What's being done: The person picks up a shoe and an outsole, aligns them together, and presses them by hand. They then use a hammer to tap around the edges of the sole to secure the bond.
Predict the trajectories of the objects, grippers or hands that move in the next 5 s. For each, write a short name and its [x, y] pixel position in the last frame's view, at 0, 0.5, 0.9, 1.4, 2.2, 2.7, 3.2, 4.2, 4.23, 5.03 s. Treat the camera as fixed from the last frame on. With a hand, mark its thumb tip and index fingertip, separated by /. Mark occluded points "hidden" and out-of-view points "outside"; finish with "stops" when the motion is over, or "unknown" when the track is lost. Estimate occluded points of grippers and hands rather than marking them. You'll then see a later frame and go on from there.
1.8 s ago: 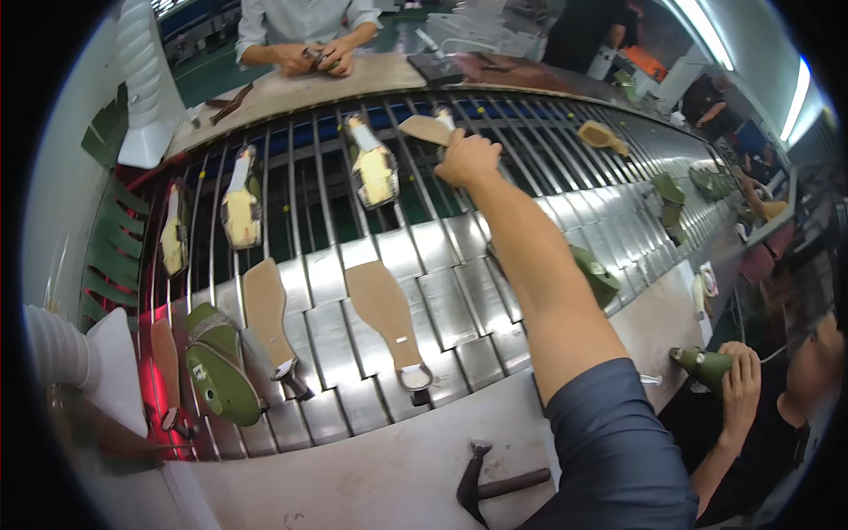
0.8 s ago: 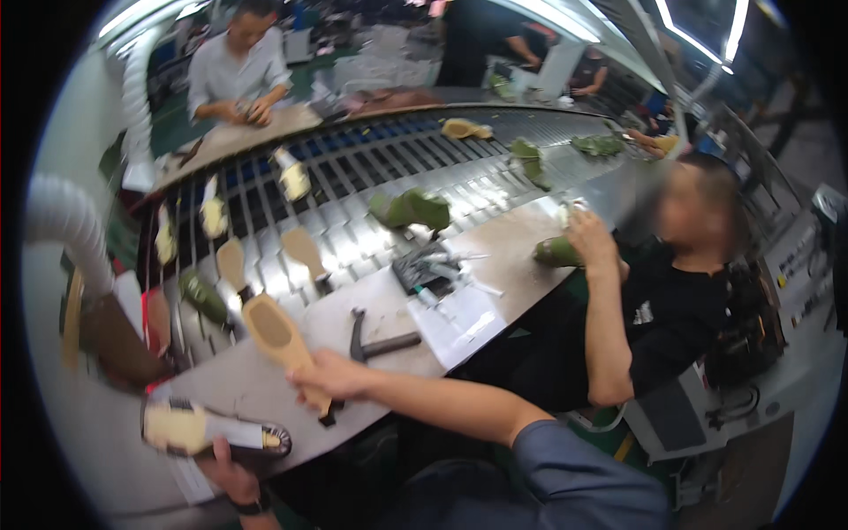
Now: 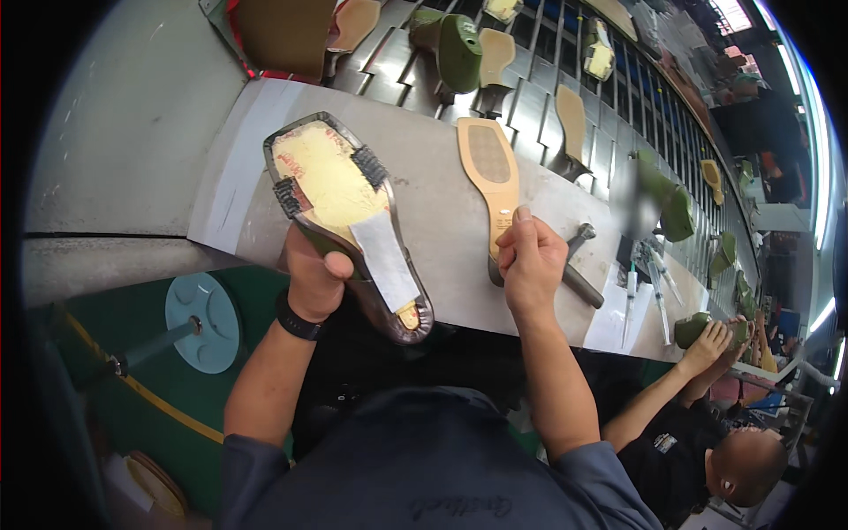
metallic sandal on green last: [351, 223] [350, 221] [382, 217] [485, 227] [556, 310] [547, 326] [550, 342] [580, 350] [580, 351] [560, 349]
tan outsole with heel: [494, 188] [492, 188] [493, 320] [543, 354] [514, 350] [510, 360] [504, 368] [520, 374] [520, 374] [564, 331]
left hand: [336, 266]/[353, 185] [384, 235]/[356, 181] [393, 242]/[396, 171] [503, 165]/[501, 136] [552, 425]/[570, 275] [543, 427]/[567, 297] [550, 412]/[566, 313] [565, 369]/[578, 317] [566, 365]/[577, 321] [611, 297]/[612, 264]
right hand: [519, 203]/[500, 241] [497, 263]/[510, 243] [527, 351]/[502, 336] [557, 368]/[528, 343] [540, 378]/[484, 361] [540, 393]/[492, 379] [527, 392]/[480, 385] [547, 389]/[496, 380] [546, 390]/[494, 381] [600, 345]/[543, 319]

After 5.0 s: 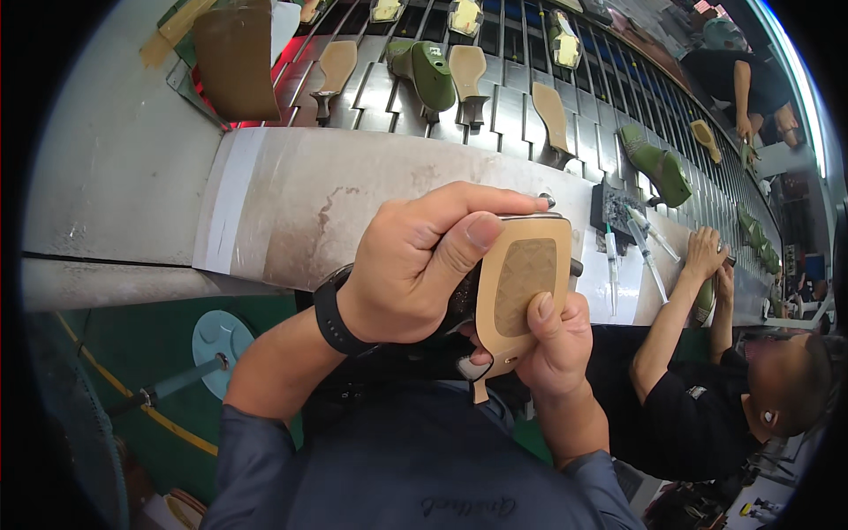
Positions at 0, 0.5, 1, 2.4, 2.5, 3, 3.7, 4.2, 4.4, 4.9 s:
metallic sandal on green last: [470, 285] [472, 261] [429, 315] [358, 278] [361, 278] [467, 248] [362, 276] [347, 258] [340, 261] [332, 258]
tan outsole with heel: [519, 291] [524, 289] [454, 358] [330, 309] [333, 308] [457, 300] [397, 299] [371, 294] [364, 294] [352, 288]
left hand: [491, 219]/[521, 204] [499, 255]/[528, 206] [428, 324]/[418, 306] [283, 224]/[268, 218] [285, 225]/[271, 217] [347, 227]/[403, 191] [345, 170]/[387, 206] [300, 184]/[376, 205] [293, 190]/[375, 207] [297, 186]/[369, 203]
right hand: [544, 292]/[490, 279] [542, 290]/[497, 280] [446, 371]/[449, 378] [373, 331]/[388, 328] [377, 325]/[392, 325] [465, 284]/[476, 216] [402, 279]/[400, 219] [380, 273]/[369, 243] [369, 260]/[358, 232] [362, 248]/[348, 220]

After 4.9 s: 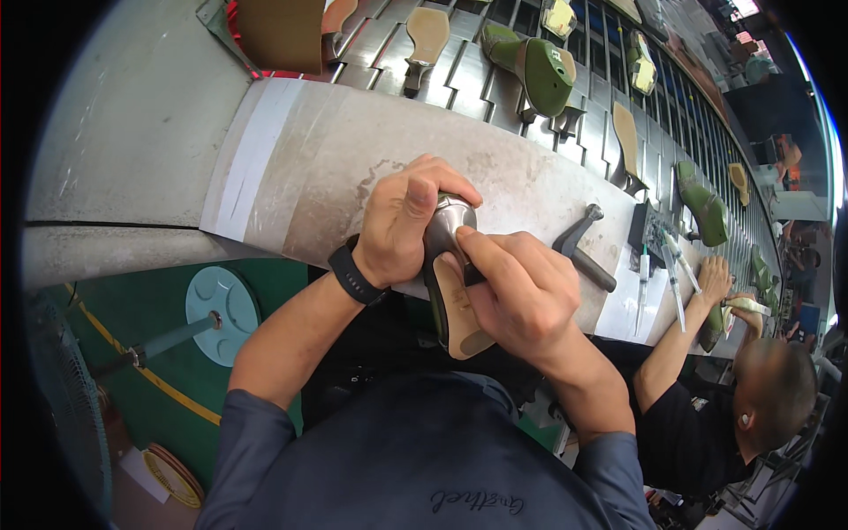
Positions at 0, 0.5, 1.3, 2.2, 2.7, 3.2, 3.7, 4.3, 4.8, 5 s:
metallic sandal on green last: [437, 258] [449, 244] [452, 243] [438, 241] [453, 217] [447, 219] [438, 214] [465, 203] [473, 204] [475, 204]
tan outsole with heel: [458, 294] [481, 246] [484, 242] [471, 237] [457, 253] [446, 255] [436, 257] [487, 223] [498, 212] [502, 199]
dark cobbler's hammer: [579, 252] [579, 252] [579, 252] [579, 252] [579, 252] [579, 252] [579, 252] [545, 240] [582, 236] [570, 224]
left hand: [421, 175]/[472, 200] [491, 126]/[493, 145] [495, 127]/[488, 140] [476, 117]/[473, 135] [427, 273]/[429, 211] [423, 272]/[423, 222] [429, 272]/[425, 223] [476, 240]/[478, 147] [488, 232]/[520, 145] [486, 229]/[520, 145]
right hand: [467, 250]/[468, 223] [477, 179]/[501, 164] [462, 190]/[492, 207] [440, 179]/[456, 175] [479, 256]/[486, 176] [466, 246]/[478, 190] [441, 254]/[452, 191] [550, 261]/[560, 223] [556, 217]/[540, 203] [550, 218]/[535, 204]

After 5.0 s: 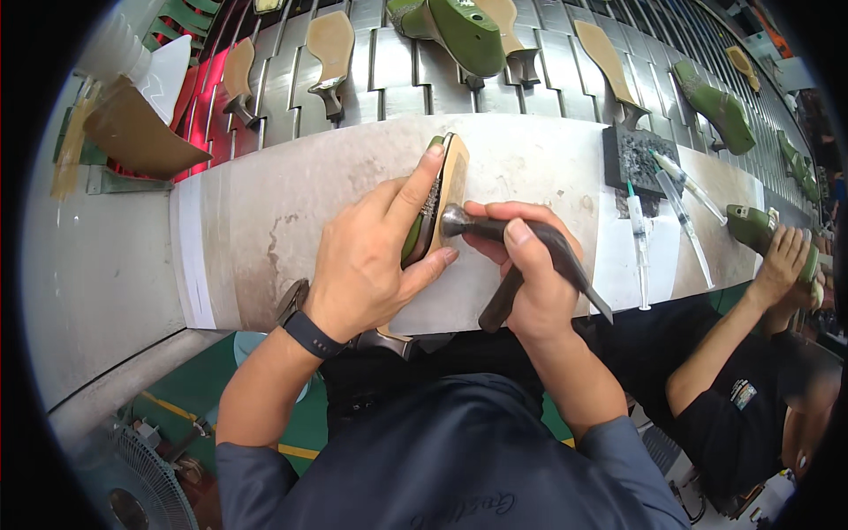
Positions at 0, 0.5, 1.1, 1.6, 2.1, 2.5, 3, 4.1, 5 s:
metallic sandal on green last: [413, 232] [419, 221] [414, 229] [415, 230] [385, 239] [395, 228] [348, 300] [315, 312] [322, 262]
tan outsole with heel: [445, 212] [441, 213] [440, 183] [437, 213] [409, 259] [440, 202] [379, 292] [351, 306] [354, 251]
dark cobbler's hammer: [522, 245] [508, 164] [481, 224] [429, 336] [424, 340] [417, 336] [538, 298] [449, 407] [400, 298]
left hand: [445, 248]/[439, 138] [435, 249]/[426, 138] [436, 251]/[415, 136] [424, 256]/[410, 136] [390, 237]/[386, 194] [417, 231]/[398, 184] [400, 338]/[369, 203] [409, 368]/[330, 351] [401, 322]/[348, 298]
right hand: [513, 216]/[492, 200] [471, 170]/[469, 152] [451, 230]/[450, 197] [411, 305]/[411, 278] [405, 328]/[398, 299] [396, 324]/[387, 295] [516, 265]/[510, 234] [446, 394]/[429, 357] [394, 305]/[380, 278]

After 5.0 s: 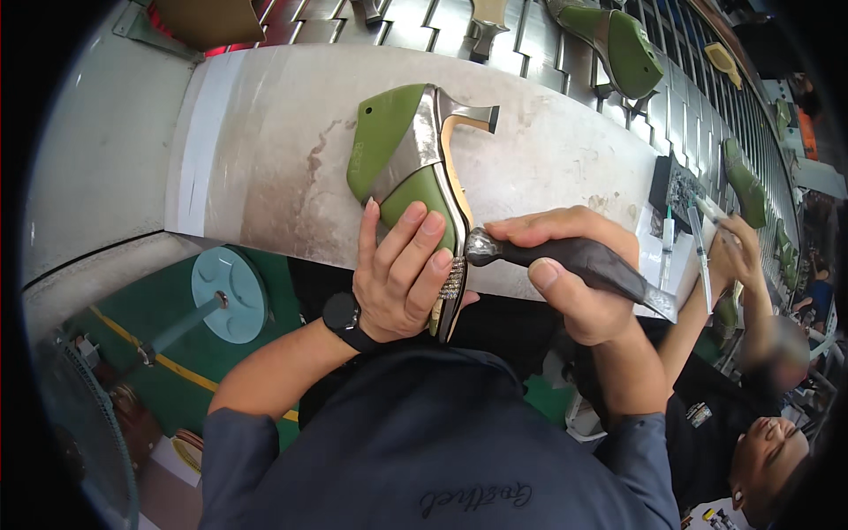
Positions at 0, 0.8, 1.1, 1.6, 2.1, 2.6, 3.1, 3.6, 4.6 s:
metallic sandal on green last: [411, 192] [421, 186] [412, 186] [421, 195] [431, 220] [426, 207] [387, 179] [398, 220] [720, 118]
tan outsole with heel: [458, 192] [459, 185] [450, 181] [457, 182] [466, 184] [456, 170] [425, 186] [405, 281] hidden
dark cobbler's hammer: [570, 260] [502, 409] [605, 345] [541, 286] [531, 162] [526, 126] [539, 180] [555, 195] [555, 195]
tan outsole with heel: [659, 44] [659, 44] [659, 44] [659, 44] [659, 44] [659, 44] [659, 44] [659, 44] [630, 46]
left hand: [476, 286]/[448, 244] [474, 286]/[443, 236] [475, 288]/[441, 238] [451, 271]/[449, 248] [459, 292]/[455, 264] [453, 278]/[451, 253] [432, 297]/[360, 217] [231, 226]/[285, 166] [362, 210]/[356, 191]
right hand: [527, 265]/[518, 231] [452, 387]/[450, 361] [590, 381]/[599, 313] [514, 286]/[512, 253] [496, 151]/[485, 141] [469, 119]/[467, 130] [508, 157]/[500, 125] [531, 209]/[454, 186] [644, 84]/[648, 79]

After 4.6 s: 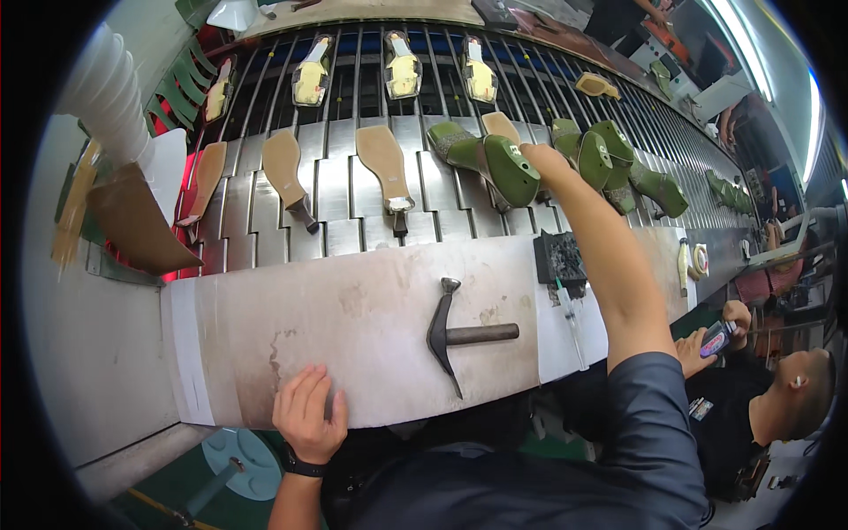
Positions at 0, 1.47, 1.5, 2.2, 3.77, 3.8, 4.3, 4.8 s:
metallic sandal on green last: [478, 73] [295, 364] [296, 397] [257, 367] [249, 384] [257, 382] [297, 438] [280, 476]
tan outsole with heel: [504, 132] [309, 321] [291, 352] [384, 303] [436, 434] [437, 432] [406, 473] [324, 516]
left hand: [336, 388]/[327, 376] [324, 404]/[276, 384] [323, 409]/[276, 393] [253, 380]/[240, 351] [247, 418]/[242, 338] [256, 419]/[249, 332] [266, 425]/[251, 339] outside/[306, 423]
right hand: [527, 162]/[530, 154] [308, 317]/[336, 281] [302, 357]/[323, 333] [367, 312]/[370, 312] [476, 441]/[461, 427] [456, 437]/[444, 427] [418, 484]/[395, 469] [362, 497]/[343, 493]

